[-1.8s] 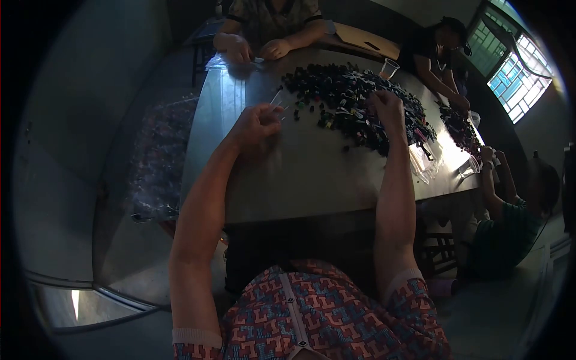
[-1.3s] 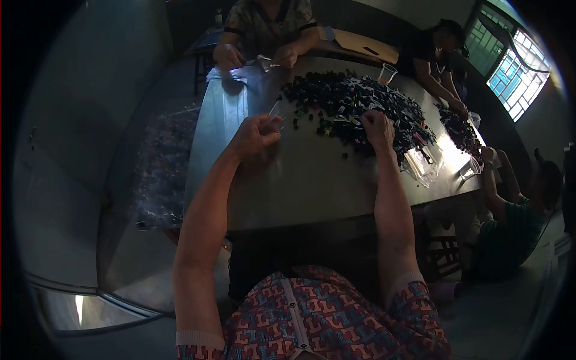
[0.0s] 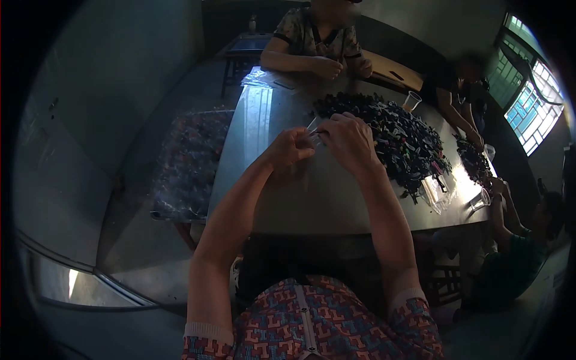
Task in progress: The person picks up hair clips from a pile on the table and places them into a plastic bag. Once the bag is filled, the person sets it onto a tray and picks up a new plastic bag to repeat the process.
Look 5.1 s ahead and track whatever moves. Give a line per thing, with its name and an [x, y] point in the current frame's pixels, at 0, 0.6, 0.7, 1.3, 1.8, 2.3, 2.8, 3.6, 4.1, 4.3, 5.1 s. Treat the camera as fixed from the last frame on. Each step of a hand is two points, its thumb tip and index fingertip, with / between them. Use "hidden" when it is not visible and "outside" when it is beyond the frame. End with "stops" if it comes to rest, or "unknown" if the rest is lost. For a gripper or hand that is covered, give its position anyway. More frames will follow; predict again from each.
small clear plastic bag: [311, 133] [311, 131] [309, 131] [308, 131] [311, 129] [310, 131] [308, 126] [312, 136] [311, 137] [298, 118] [192, 202]
left hand: [312, 152]/[313, 141] [313, 150]/[316, 135] [312, 149]/[315, 134] [313, 149]/[315, 135] [313, 150]/[315, 135] [313, 150]/[315, 135] [313, 146]/[314, 131] [306, 127]/[306, 127] [304, 125]/[304, 123] [291, 110]/[291, 111] [186, 191]/[187, 190]
right hand: [326, 132]/[324, 130] [354, 121]/[354, 116] [369, 112]/[371, 104] [349, 147]/[350, 143] [350, 131]/[349, 125] [316, 123]/[315, 113] [366, 76]/[369, 64] [321, 131]/[320, 129] [321, 132]/[316, 131] [326, 128]/[321, 126] [289, 157]/[285, 156]

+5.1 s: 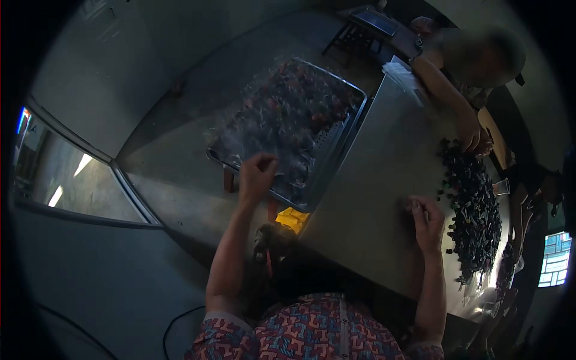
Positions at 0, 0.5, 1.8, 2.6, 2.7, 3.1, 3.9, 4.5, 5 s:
small clear plastic bag: [275, 175] [321, 119] hidden hidden hidden hidden hidden hidden hidden
small clear plastic bag: hidden hidden hidden hidden hidden hidden [477, 281] [479, 280] [492, 279]
left hand: [275, 160]/[274, 157] [323, 124]/[318, 123] [433, 147]/[434, 141] [438, 188]/[440, 185] stops
right hand: [416, 203]/[411, 199] [413, 202]/[410, 198] [418, 208]/[416, 205] [477, 281]/[481, 278] [474, 286]/[476, 284] [477, 286]/[477, 284] [485, 284]/[484, 281] [490, 283]/[489, 281] [501, 283]/[500, 280]

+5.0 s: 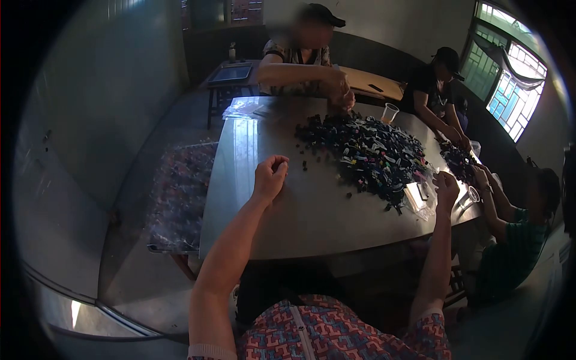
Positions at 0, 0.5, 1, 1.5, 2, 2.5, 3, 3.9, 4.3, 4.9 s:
small clear plastic bag: [429, 178] [312, 177] [297, 180] [298, 172] [296, 170] [304, 172] [301, 170] [301, 180] [303, 182] [298, 171]
left hand: [285, 163]/[287, 162] [294, 158]/[313, 171] [296, 165]/[303, 164] [299, 166]/[301, 164] [298, 166]/[301, 163] [302, 174]/[306, 165] [297, 180]/[305, 172] [301, 195]/[309, 165] [303, 196]/[313, 170] [296, 189]/[303, 166]
right hand: [440, 172]/[439, 172] [321, 180]/[320, 174] [314, 195]/[311, 183] [308, 166]/[308, 156] [303, 166]/[303, 159] [309, 161]/[312, 157] [301, 175]/[303, 170] [302, 188]/[299, 183] [302, 193]/[299, 189] [334, 167]/[332, 160]

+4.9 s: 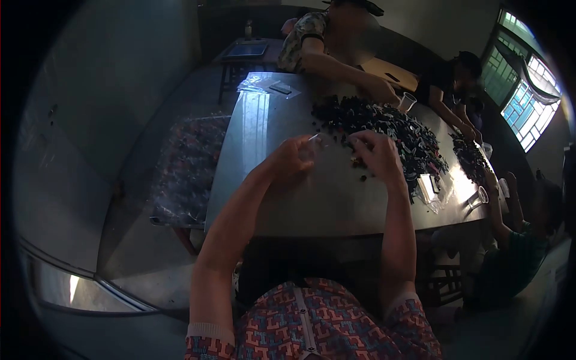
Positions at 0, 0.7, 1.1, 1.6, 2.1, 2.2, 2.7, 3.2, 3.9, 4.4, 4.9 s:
small clear plastic bag: [315, 148] [312, 144] [311, 143] [311, 142] [312, 142] [312, 141] [312, 142] [311, 141] [307, 138] stops
right hand: [354, 147]/[352, 140] [360, 147]/[358, 140] [360, 144]/[359, 137] [350, 145]/[348, 139] [350, 147]/[349, 140] [348, 147]/[347, 140] [340, 138]/[340, 130] [337, 129]/[336, 124] [336, 130]/[334, 125] [327, 137]/[325, 133] [335, 124]/[333, 115]

